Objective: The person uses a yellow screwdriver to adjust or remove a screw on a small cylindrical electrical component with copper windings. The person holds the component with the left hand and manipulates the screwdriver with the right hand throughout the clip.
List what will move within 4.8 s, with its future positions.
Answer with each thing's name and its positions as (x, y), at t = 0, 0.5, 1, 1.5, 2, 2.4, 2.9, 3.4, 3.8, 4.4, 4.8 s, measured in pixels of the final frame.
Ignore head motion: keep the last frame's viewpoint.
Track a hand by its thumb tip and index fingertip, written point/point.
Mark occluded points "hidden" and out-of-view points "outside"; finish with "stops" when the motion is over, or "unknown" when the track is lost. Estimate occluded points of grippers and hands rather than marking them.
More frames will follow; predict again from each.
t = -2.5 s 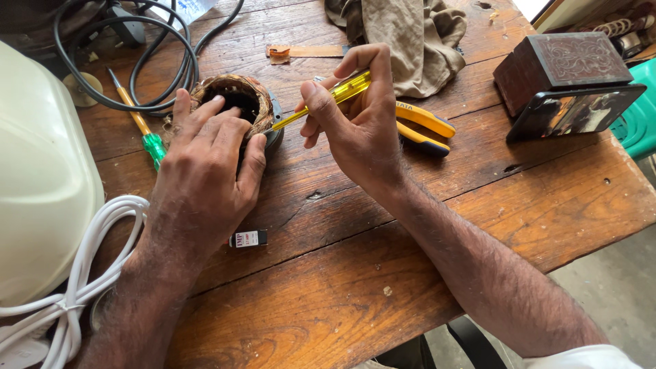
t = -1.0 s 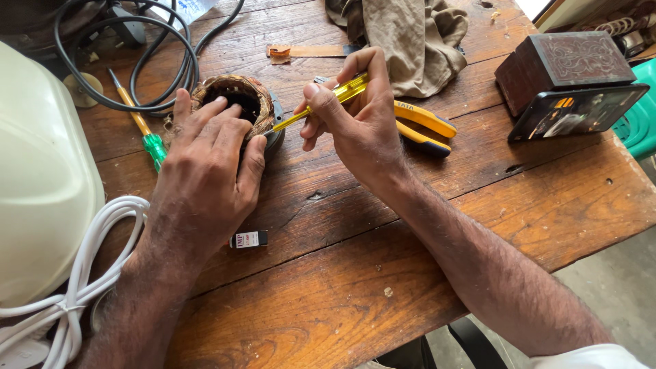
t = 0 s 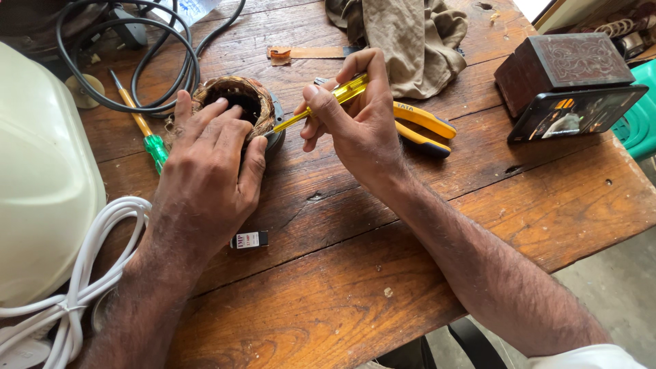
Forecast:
yellow screwdriver: (333, 97) (334, 99) (333, 103) (333, 103) (333, 103) (333, 103) (331, 104) (328, 107) (334, 105) (370, 96) (532, 160)
cylindrical motor stator with copper windings: (236, 116) (235, 117) (234, 120) (234, 121) (234, 121) (234, 120) (233, 121) (235, 121) (237, 124) (244, 126) (245, 123)
left hand: (260, 143)/(249, 132) (262, 144)/(250, 131) (261, 147)/(248, 132) (262, 147)/(247, 132) (261, 148)/(246, 134) (260, 148)/(245, 135) (260, 149)/(246, 136) (260, 152)/(249, 133) (263, 159)/(254, 129) (273, 153)/(275, 143) (275, 152)/(276, 142)
right hand: (314, 88)/(341, 78) (317, 88)/(339, 79) (317, 92)/(340, 82) (317, 92)/(341, 82) (316, 94)/(340, 82) (316, 95)/(340, 82) (316, 95)/(340, 82) (317, 94)/(340, 80) (327, 88)/(352, 74) (372, 70)/(390, 44) (564, 117)/(578, 90)

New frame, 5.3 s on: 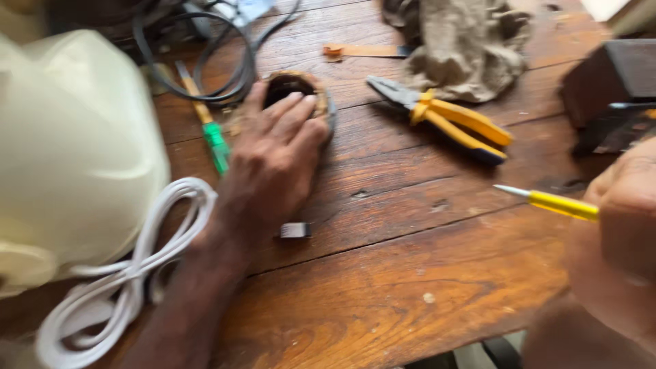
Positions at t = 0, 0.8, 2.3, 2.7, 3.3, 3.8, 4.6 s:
yellow screwdriver: (579, 209) (546, 185) (414, 138) (413, 139) (432, 135) (593, 196) (576, 179)
cylindrical motor stator with copper windings: (293, 109) (313, 104) (338, 101) (338, 106) (329, 106) (333, 103) (337, 100)
left hand: (323, 138)/(324, 129) (334, 136)/(339, 121) (368, 134)/(355, 108) (368, 132)/(353, 119) (348, 132)/(333, 118) (351, 130)/(337, 117) (353, 125)/(341, 113)
right hand: (619, 186)/(624, 170) (597, 175)/(588, 172) (421, 100)/(401, 119) (417, 104)/(403, 119) (425, 97)/(411, 111) (629, 153)/(592, 163) (638, 139)/(582, 148)

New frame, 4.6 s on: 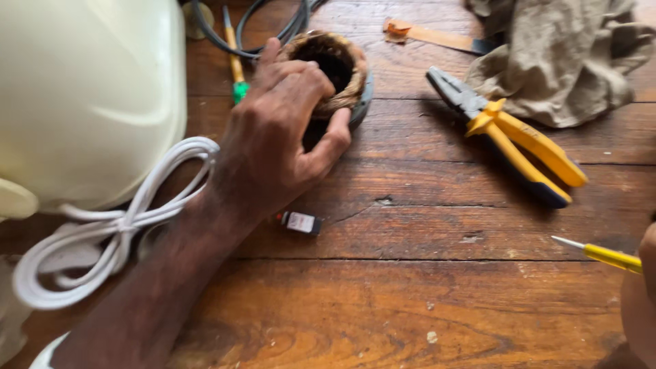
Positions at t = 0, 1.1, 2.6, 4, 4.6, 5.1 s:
yellow screwdriver: (618, 259) (443, 176) (419, 172) (440, 139) (445, 140) (458, 138)
cylindrical motor stator with copper windings: (324, 79) (325, 83) (326, 92) (332, 93) stops
left hand: (339, 116)/(326, 97) (346, 123)/(342, 83) (325, 114)/(308, 110) (345, 119)/(335, 114) (346, 116)/(335, 103) (343, 115)/(318, 105)
right hand: outside/(642, 222) (433, 180)/(415, 137) (392, 149)/(410, 130) (409, 138)/(470, 106) (410, 137)/(469, 102) (426, 140)/(470, 125)

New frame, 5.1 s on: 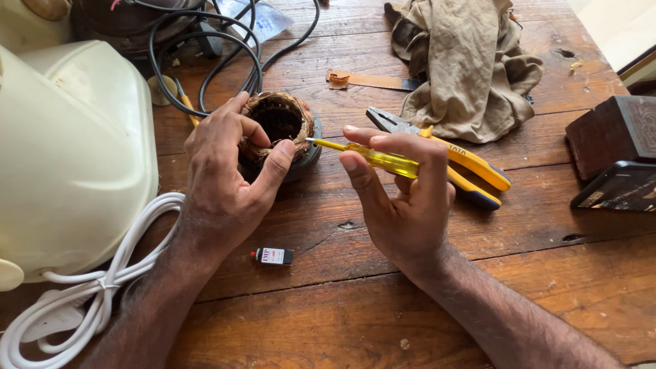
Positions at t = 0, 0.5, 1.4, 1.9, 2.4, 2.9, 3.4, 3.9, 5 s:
yellow screwdriver: (374, 158) (384, 158) (381, 151) (380, 148) (393, 146) (388, 147) (388, 149) (385, 140) (434, 167)
cylindrical motor stator with copper windings: (278, 131) (281, 131) (283, 131) (296, 139) (301, 138) (299, 139) (300, 138) (300, 134) (299, 142)
left hand: (287, 150)/(266, 144) (305, 177)/(280, 151) (302, 157)/(287, 152) (304, 171)/(293, 156) (334, 184)/(297, 149) (296, 167)/(280, 144) (281, 138)/(278, 136) (320, 172)/(307, 150) (304, 176)/(289, 153)
right hand: (350, 162)/(381, 146) (361, 153)/(394, 133) (362, 148)/(394, 135) (364, 147)/(395, 133) (374, 141)/(415, 128) (369, 141)/(409, 127) (367, 143)/(407, 129) (367, 136)/(406, 125) (413, 144)/(420, 133)

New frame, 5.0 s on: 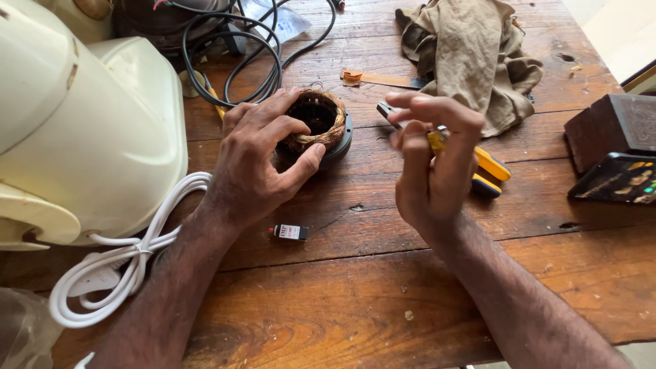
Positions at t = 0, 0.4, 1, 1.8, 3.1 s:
yellow screwdriver: (435, 139) (341, 261) outside outside outside
cylindrical motor stator with copper windings: (314, 126) (321, 138) stops
left hand: (318, 155)/(305, 135) (297, 100)/(289, 92) (285, 85)/(281, 93) (169, 15)/(202, 39) (276, 123)/(279, 107)
right hand: (417, 120)/(422, 108) (289, 240)/(292, 237) outside outside outside

